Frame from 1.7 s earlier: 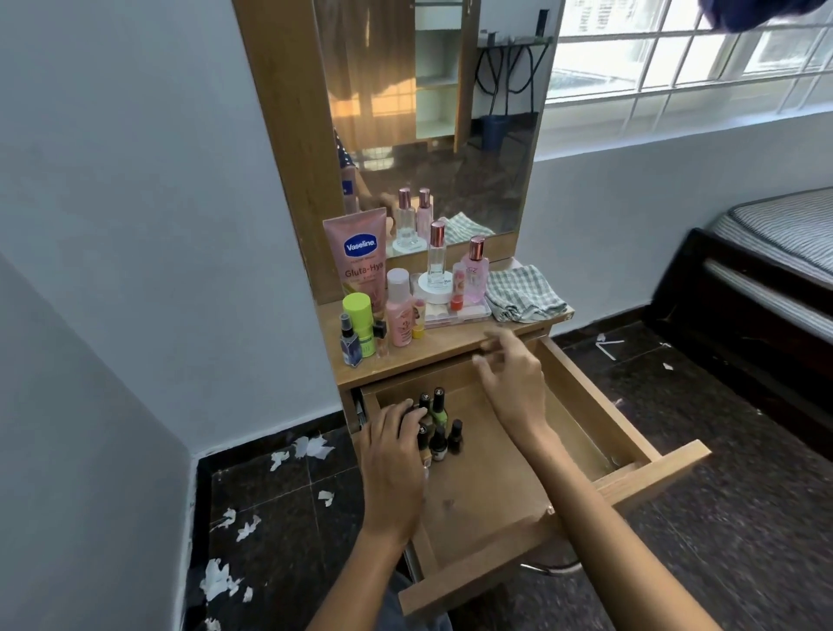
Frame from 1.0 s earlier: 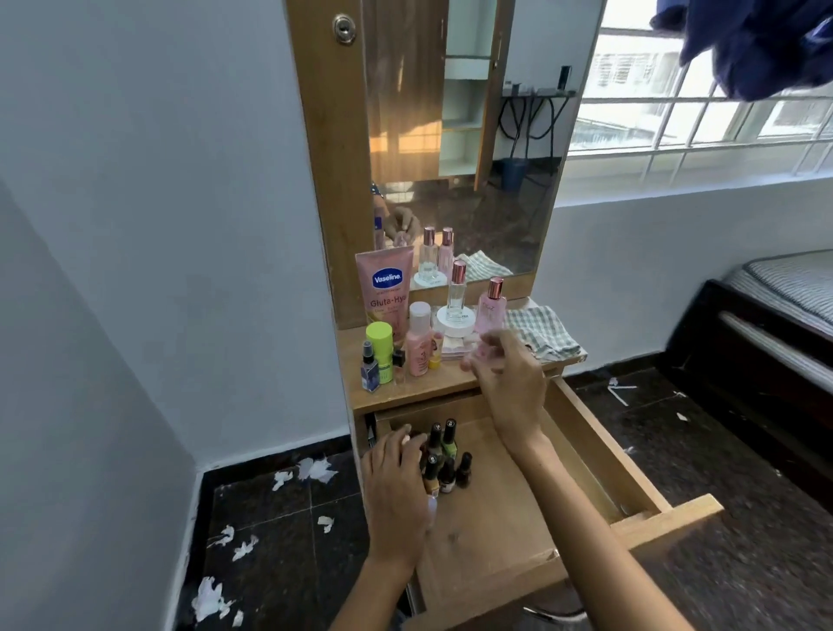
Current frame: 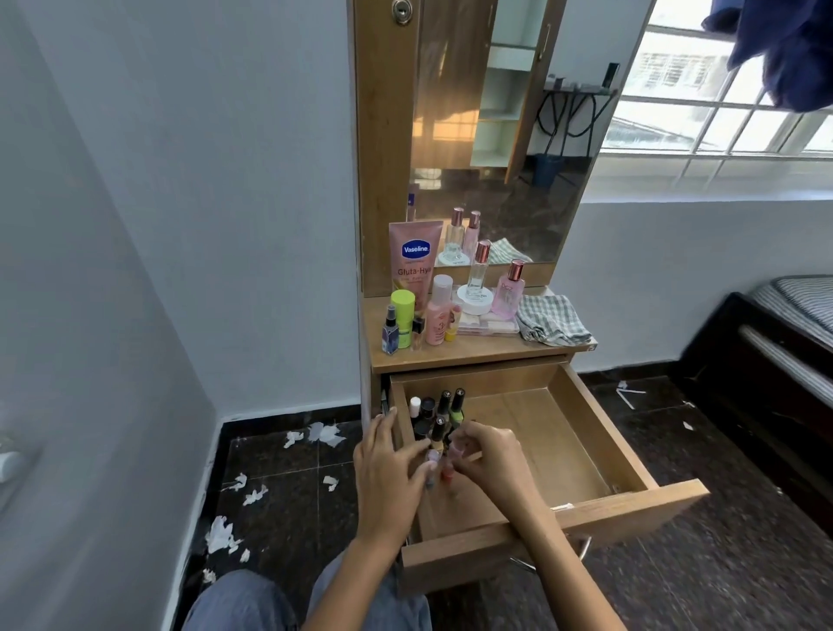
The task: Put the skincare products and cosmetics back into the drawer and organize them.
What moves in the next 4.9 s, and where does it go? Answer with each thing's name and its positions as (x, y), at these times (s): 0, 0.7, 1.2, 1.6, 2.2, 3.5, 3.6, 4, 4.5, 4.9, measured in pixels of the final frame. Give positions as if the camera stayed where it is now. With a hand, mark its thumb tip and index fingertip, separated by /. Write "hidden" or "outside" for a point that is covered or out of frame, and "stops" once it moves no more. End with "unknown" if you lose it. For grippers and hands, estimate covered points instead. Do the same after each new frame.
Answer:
small dark blue spray bottle: (389, 333) (389, 333) (389, 333) (390, 334) (471, 416) (461, 466) stops
small amber vial with black cap: (416, 333) (416, 333) (416, 333) (416, 333) (416, 333) hidden hidden hidden (489, 436) (479, 464)
left hand: (435, 457)/(430, 434) (434, 457)/(432, 433) (403, 366)/(380, 347) (394, 349)/(382, 335) (440, 423)/(424, 376) (401, 374)/(421, 316) (404, 376)/(418, 324) (446, 366)/(450, 351) (459, 433)/(461, 417) (468, 458)/(473, 436)
right hand: (451, 459)/(451, 449) (449, 471)/(442, 450) (470, 437)/(464, 420) (468, 431)/(467, 417) (459, 429)/(469, 415) (487, 436)/(475, 419) (488, 435)/(476, 417) (468, 426)/(479, 394) (488, 440)/(491, 435) (482, 471)/(475, 468)

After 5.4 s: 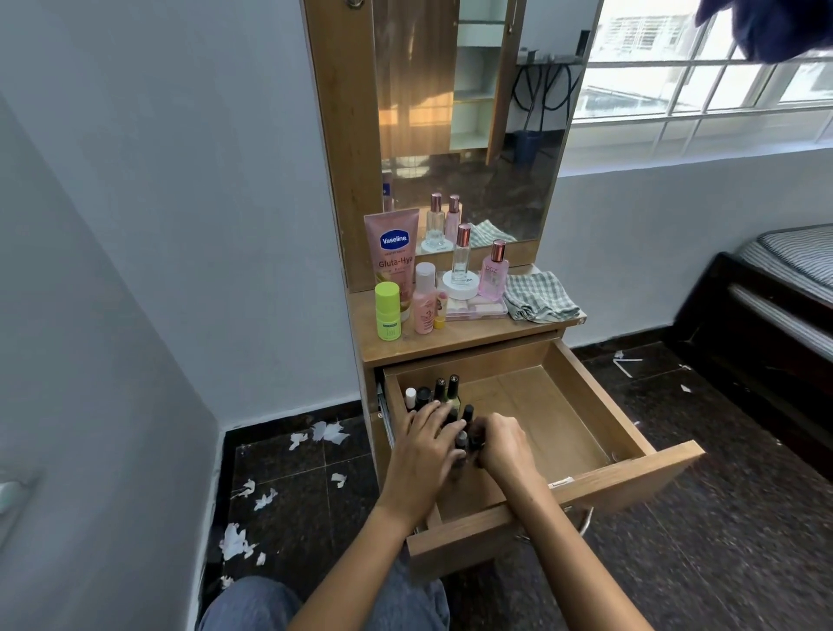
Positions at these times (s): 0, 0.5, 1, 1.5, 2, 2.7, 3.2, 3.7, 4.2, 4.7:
yellow lip balm tube with pink cap: (440, 310) (440, 310) (440, 310) (455, 318) (495, 428) (483, 439) stops
left hand: (459, 452)/(462, 421) (458, 452)/(462, 424) (452, 448)/(462, 423) (455, 453)/(466, 424) (455, 444)/(463, 420) (456, 441)/(463, 422) (454, 444)/(462, 420) (451, 440)/(460, 416) (449, 439)/(453, 419) (445, 423)/(448, 417)
right hand: (480, 450)/(471, 442) (498, 436)/(481, 422) (455, 330)/(442, 293) (458, 311)/(468, 303) (495, 422)/(497, 416) (485, 440)/(482, 431) (483, 435)/(480, 430) (485, 436)/(487, 422) (500, 419)/(503, 416) (491, 422)/(498, 417)

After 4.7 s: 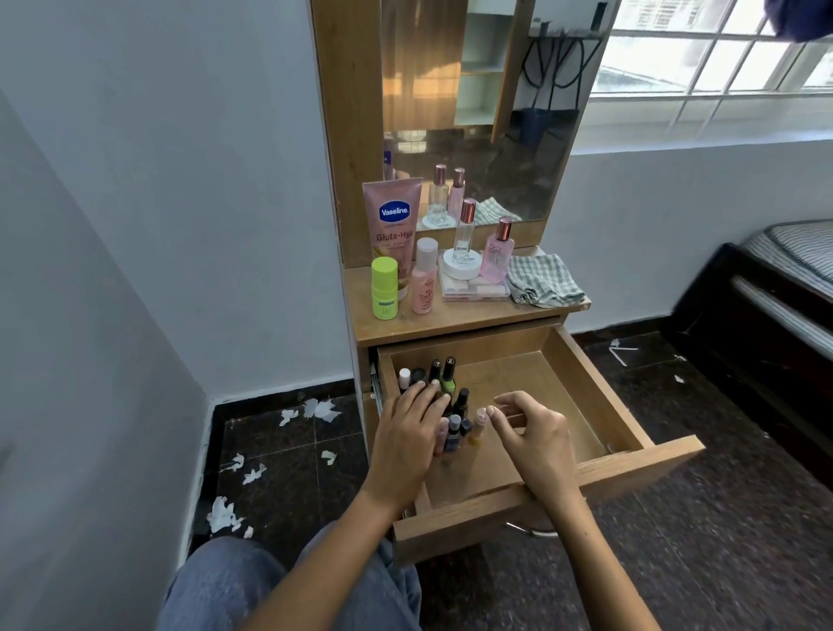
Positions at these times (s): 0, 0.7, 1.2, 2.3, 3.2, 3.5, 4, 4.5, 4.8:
pink bottle with white cap: (424, 276) (424, 276) (424, 276) (521, 400) (473, 475) (464, 474) stops
lime green roll-on bottle: (384, 288) (384, 288) (384, 288) (384, 288) (384, 288) (384, 288) (384, 288) (384, 287) (435, 323)
left hand: (440, 408)/(444, 402) (440, 379)/(433, 337) (429, 369)/(411, 340) (426, 367)/(415, 321) (426, 365)/(415, 322) (427, 365)/(415, 322) (425, 352)/(417, 317) (402, 300)/(371, 286) (442, 337)/(424, 313)
right hand: (488, 409)/(495, 404) (493, 398)/(494, 395) (435, 305)/(451, 286) (518, 426)/(517, 398) (505, 461)/(502, 462) (495, 440)/(502, 442) (467, 357)/(469, 348) (465, 352)/(472, 345) (449, 355)/(474, 331)

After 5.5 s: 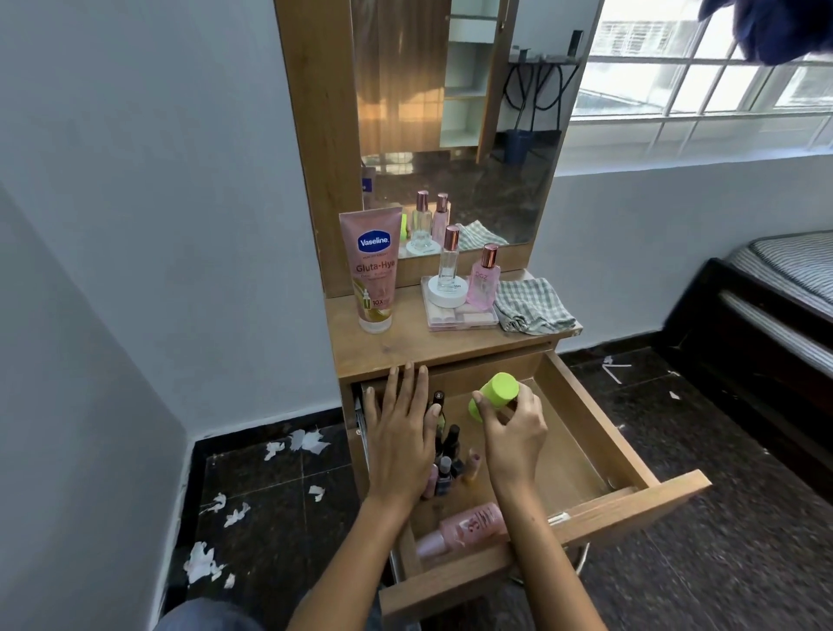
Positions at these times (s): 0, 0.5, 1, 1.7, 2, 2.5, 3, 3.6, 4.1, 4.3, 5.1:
lime green roll-on bottle: (493, 396) (483, 400) (468, 404) (464, 489) (435, 501) (427, 504) stops
pink perfume bottle: (483, 280) (483, 280) (483, 280) (483, 280) (483, 280) (483, 280) (483, 280) (494, 288) (483, 459) (467, 480) (458, 492)
left hand: (432, 404)/(420, 367) (426, 404)/(423, 372) (425, 403)/(421, 372) (378, 419)/(371, 382) (381, 434)/(376, 392) (392, 421)/(382, 381) (423, 391)/(398, 346) stops
right hand: (476, 391)/(498, 388) (471, 403)/(487, 389) (462, 413)/(474, 390) (454, 502)/(474, 473) (423, 514)/(450, 486) (433, 528)/(445, 485) (476, 333)/(488, 321) (488, 292)/(498, 286) (490, 479)/(491, 451) (478, 498)/(476, 472) (489, 474)/(475, 464)

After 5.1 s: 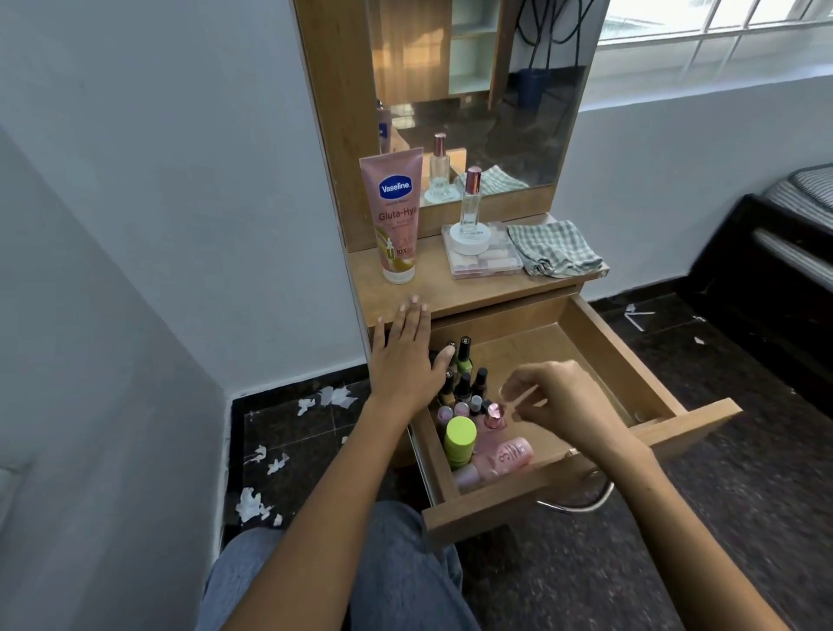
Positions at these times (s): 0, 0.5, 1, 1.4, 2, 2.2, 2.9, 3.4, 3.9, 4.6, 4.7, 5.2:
slim clear perfume bottle: (470, 202) (470, 202) (497, 247) (537, 391) (512, 421) stops
round white cream jar: (469, 238) (469, 238) (469, 238) (469, 238) (469, 238) (469, 238) (452, 235) (425, 252) stops
flat clear plastic cosmetics case: (482, 255) (482, 255) (482, 255) (482, 255) (482, 255) (482, 255) (482, 255) (476, 239) (480, 260) (531, 313) (554, 337) (545, 350)
right hand: (518, 412)/(505, 402) (456, 217)/(490, 201) (481, 260)/(498, 242) (536, 415)/(537, 389) (522, 444)/(522, 411) (534, 436)/(527, 396) (462, 243)/(459, 228) (445, 276)/(481, 249) (454, 300)/(494, 273) (515, 350)/(549, 319) (539, 364)/(567, 341) (526, 385)/(559, 351)

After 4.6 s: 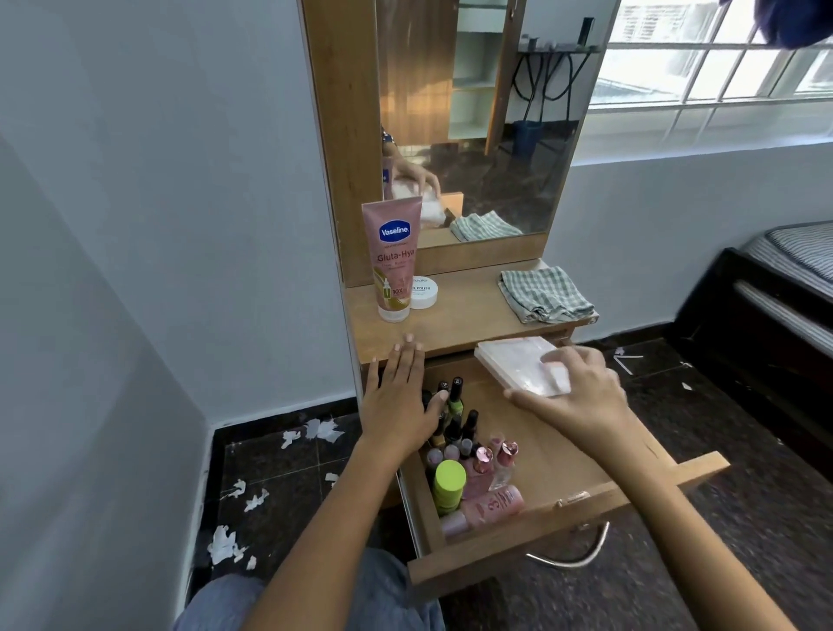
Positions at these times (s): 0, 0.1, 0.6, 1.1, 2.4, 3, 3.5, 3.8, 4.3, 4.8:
round white cream jar: (420, 293) (420, 293) (420, 293) (420, 293) (422, 291) (457, 314) (561, 405) (574, 446) (587, 446) (587, 446)
flat clear plastic cosmetics case: (525, 366) (547, 389) (536, 397) (549, 400) (542, 391) stops
right hand: (507, 394)/(540, 364) (530, 410)/(558, 386) (517, 429)/(550, 395) (538, 426)/(514, 399) (434, 316)/(418, 291) (445, 327)/(466, 313) (548, 421)/(569, 403) (562, 446)/(574, 435) (419, 324)/(445, 294) (366, 281)/(408, 250)

